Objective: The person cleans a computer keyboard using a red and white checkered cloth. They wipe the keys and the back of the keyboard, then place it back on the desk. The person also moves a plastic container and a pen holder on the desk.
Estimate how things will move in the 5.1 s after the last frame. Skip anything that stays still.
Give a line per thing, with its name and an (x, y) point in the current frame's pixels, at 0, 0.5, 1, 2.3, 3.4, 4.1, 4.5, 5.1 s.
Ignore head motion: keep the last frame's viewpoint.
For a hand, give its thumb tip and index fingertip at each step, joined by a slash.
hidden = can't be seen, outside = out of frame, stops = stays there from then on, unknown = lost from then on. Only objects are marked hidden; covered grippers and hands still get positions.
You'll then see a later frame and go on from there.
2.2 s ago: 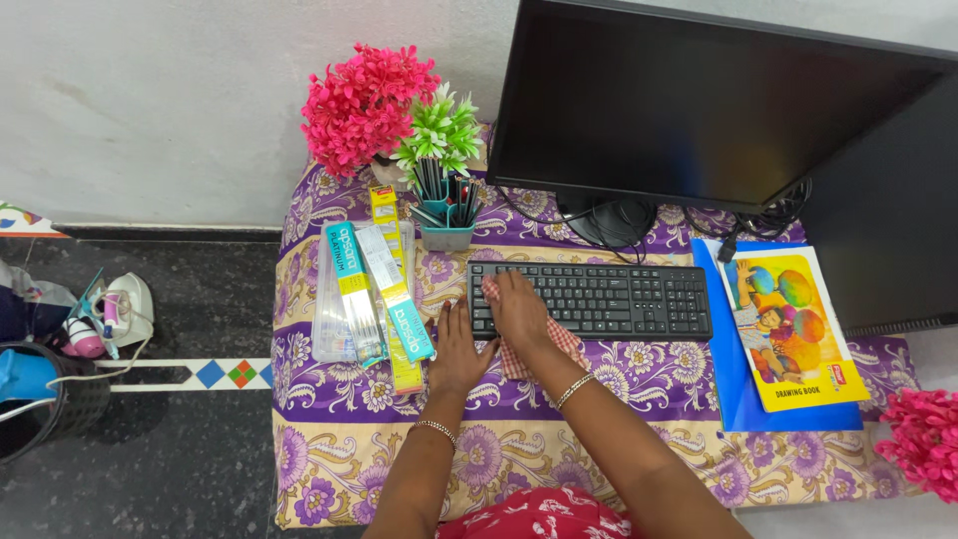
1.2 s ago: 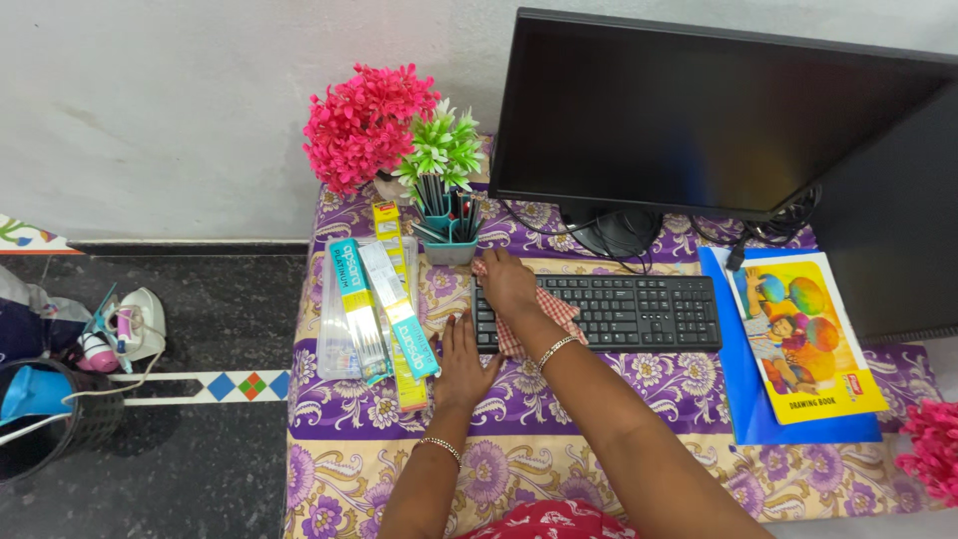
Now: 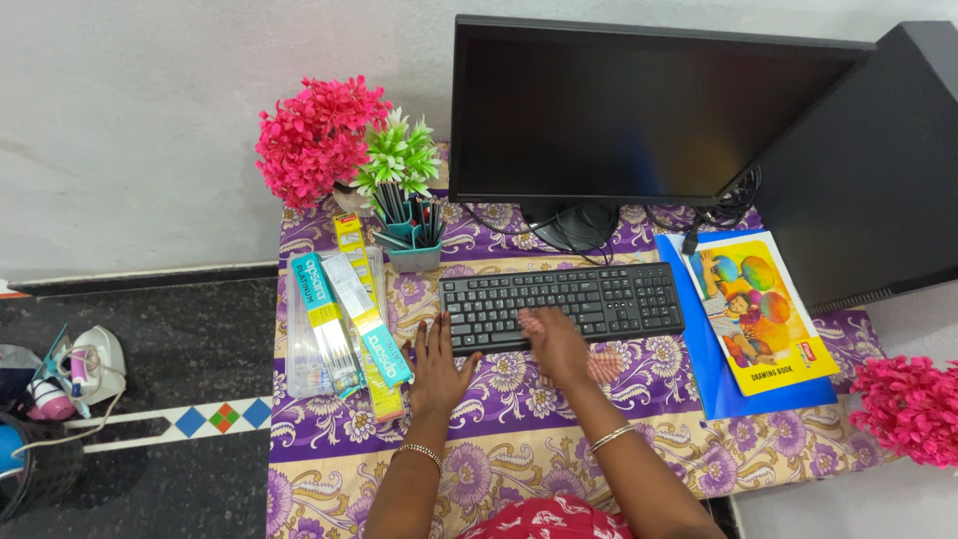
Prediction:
red and white checkered cloth: (593, 362) (588, 356) (636, 370) (540, 353) (540, 335) (603, 344) (559, 327) (646, 337)
right hand: (528, 332)/(535, 317) (530, 336)/(514, 332) (589, 333)/(598, 306) (474, 351)/(470, 316) (476, 330)/(462, 307) (611, 293)/(613, 279) (491, 314)/(492, 282) (602, 291)/(603, 266)

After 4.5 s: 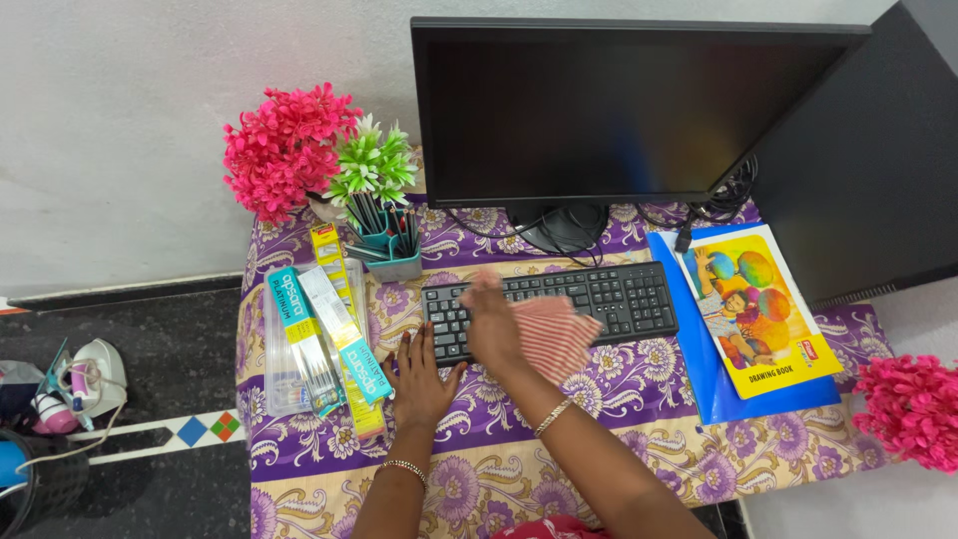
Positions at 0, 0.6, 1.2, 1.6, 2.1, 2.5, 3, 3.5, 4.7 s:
red and white checkered cloth: (545, 332) (634, 340) (531, 362) (653, 385) (674, 370) (706, 372) (683, 328) (678, 382) (672, 372)
left hand: (464, 364)/(426, 326) (461, 362)/(422, 323) (459, 368)/(425, 324) (462, 366)/(425, 326) (469, 366)/(444, 334) (623, 360)/(613, 318) stops
right hand: (475, 321)/(475, 288) (588, 293)/(588, 267) (462, 370)/(453, 338) (609, 358)/(602, 326) (647, 315)/(641, 295) (648, 337)/(631, 316) (634, 287)/(620, 271) (646, 325)/(642, 323) (676, 325)/(671, 304)

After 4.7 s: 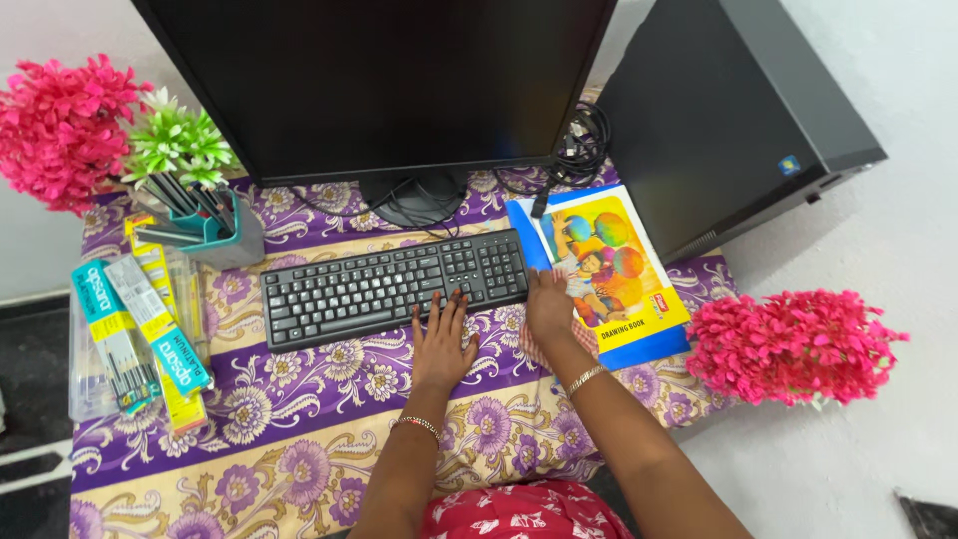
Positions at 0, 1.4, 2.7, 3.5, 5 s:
red and white checkered cloth: (539, 338) (531, 355) (474, 358) (341, 391) (605, 421)
left hand: (475, 336)/(462, 298) (311, 319)/(289, 309) (371, 415)/(359, 372) (179, 496)/(158, 473) (561, 411)/(563, 389)
right hand: (538, 292)/(535, 271) (515, 293)/(516, 281) (450, 314)/(464, 289) (300, 429)/(271, 400) (629, 450)/(608, 422)

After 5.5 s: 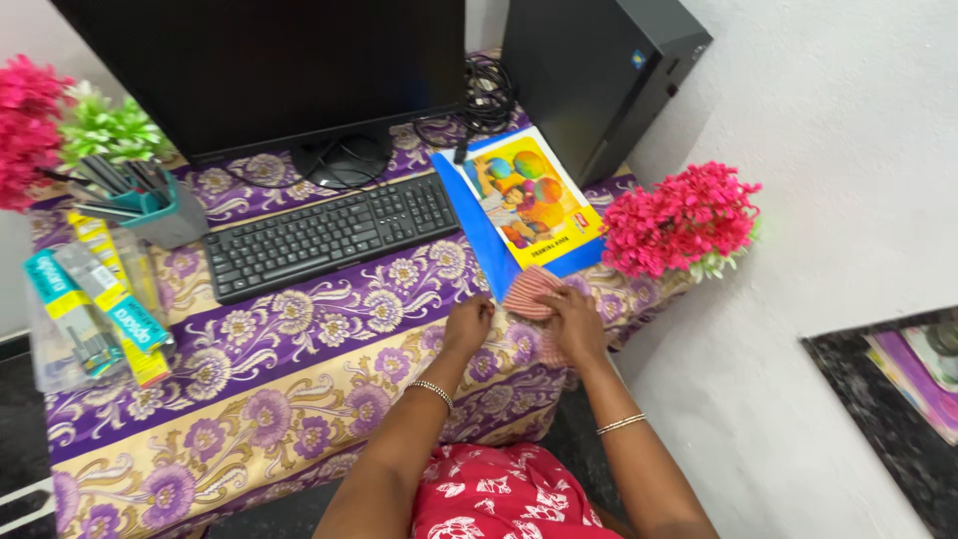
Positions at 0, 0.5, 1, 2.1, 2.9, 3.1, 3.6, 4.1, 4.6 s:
red and white checkered cloth: (536, 302) (482, 273) (474, 279) stops
teal Apsara pencil pack: (73, 311) (73, 311) (73, 311) (87, 299) (79, 282) (119, 245) (397, 193) (549, 207) (562, 191)
teal Apsara pencil pack: (111, 296) (111, 296) (111, 296) (132, 288) (121, 279) stops
left hand: (490, 312)/(490, 310) (441, 297)/(444, 293) (285, 285)/(300, 296) (120, 330)/(63, 318) (102, 322)/(59, 308) (118, 307)/(77, 280) (383, 261)/(369, 228) (533, 265)/(532, 231) (535, 263)/(539, 235)
right hand: (555, 319)/(546, 300) (493, 288)/(484, 274) (267, 300)/(270, 289) (157, 320)/(168, 292) (130, 321)/(122, 293) (165, 300)/(167, 277) (410, 252)/(418, 237) (565, 233)/(566, 226) (564, 243)/(562, 217)

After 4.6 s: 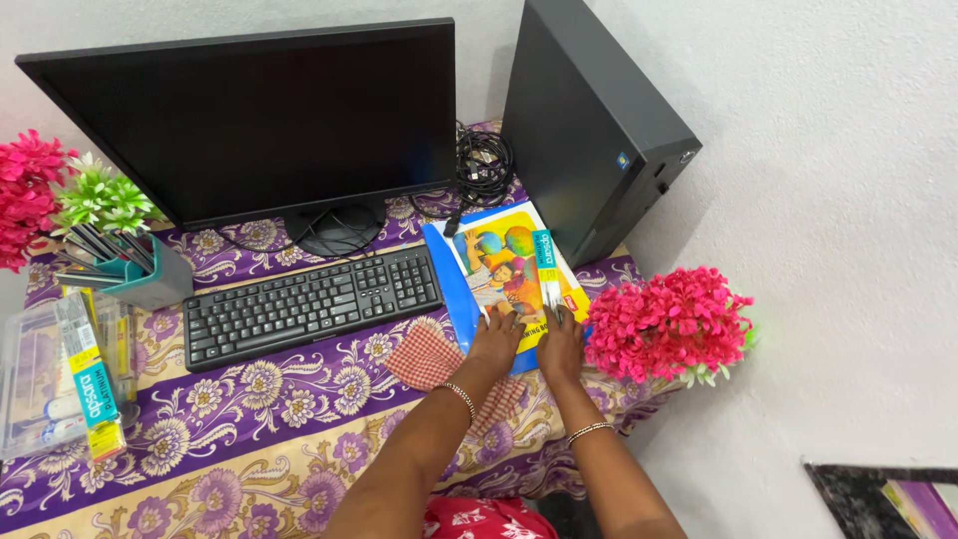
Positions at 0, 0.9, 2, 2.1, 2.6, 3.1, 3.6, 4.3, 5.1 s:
teal Apsara pencil pack: (549, 277) (557, 254) stops
teal Apsara pencil pack: (85, 358) (85, 358) (106, 352) (105, 352) (100, 325) (328, 285) (502, 280) (532, 271) (543, 266)
left hand: (514, 355)/(522, 324) (491, 344)/(488, 305) (136, 400)/(100, 384) (137, 399)/(105, 383) (130, 386)/(96, 367) (324, 359)/(305, 323) (504, 334)/(492, 309) (535, 321)/(522, 291) (538, 328)/(529, 299)
right hand: (546, 336)/(545, 308) (495, 335)/(494, 310) (153, 388)/(154, 365) (152, 391)/(154, 366) (162, 375)/(156, 350) (355, 346)/(357, 320) (522, 328)/(525, 314) (557, 306)/(567, 297) (555, 321)/(573, 305)

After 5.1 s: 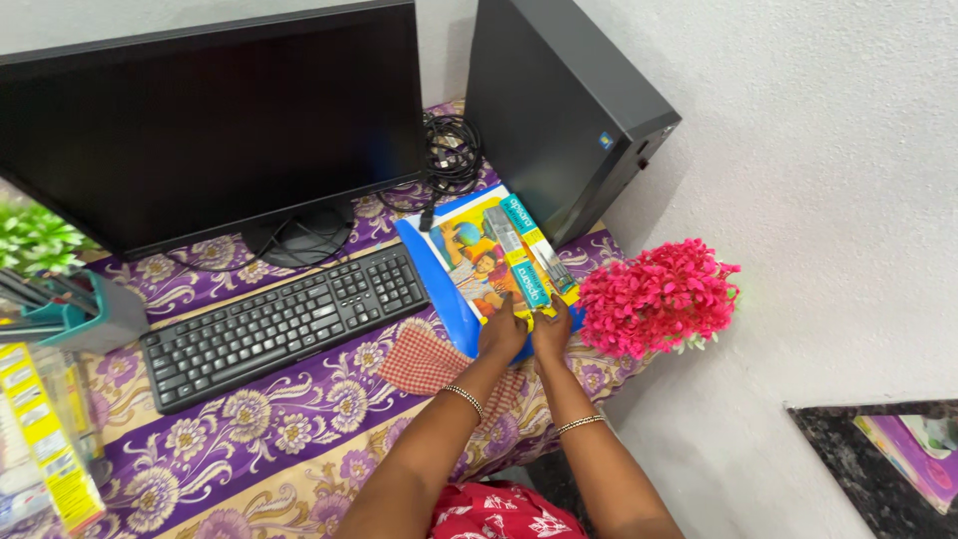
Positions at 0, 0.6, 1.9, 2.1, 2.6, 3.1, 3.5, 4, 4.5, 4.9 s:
long yellow ruler package: (42, 424) (42, 424) (53, 416) (15, 433) outside (289, 256) (463, 278) (488, 279) (485, 277) (487, 285)
left hand: (521, 322)/(509, 293) (366, 350)/(358, 324) (87, 474)/(59, 463) (68, 477)/(60, 465) (70, 440)/(55, 434) (338, 359)/(307, 328) (484, 342)/(462, 306) (507, 337)/(489, 301) (507, 337)/(495, 306) (456, 350)/(461, 319)
right hand: (536, 312)/(552, 293) (375, 330)/(374, 314) (127, 467)/(126, 438) (127, 468)/(116, 445) (94, 473)/(84, 441) (368, 360)/(362, 352) (500, 348)/(503, 331) (523, 339)/(526, 326) (526, 338)/(529, 326) (456, 389)/(457, 351)

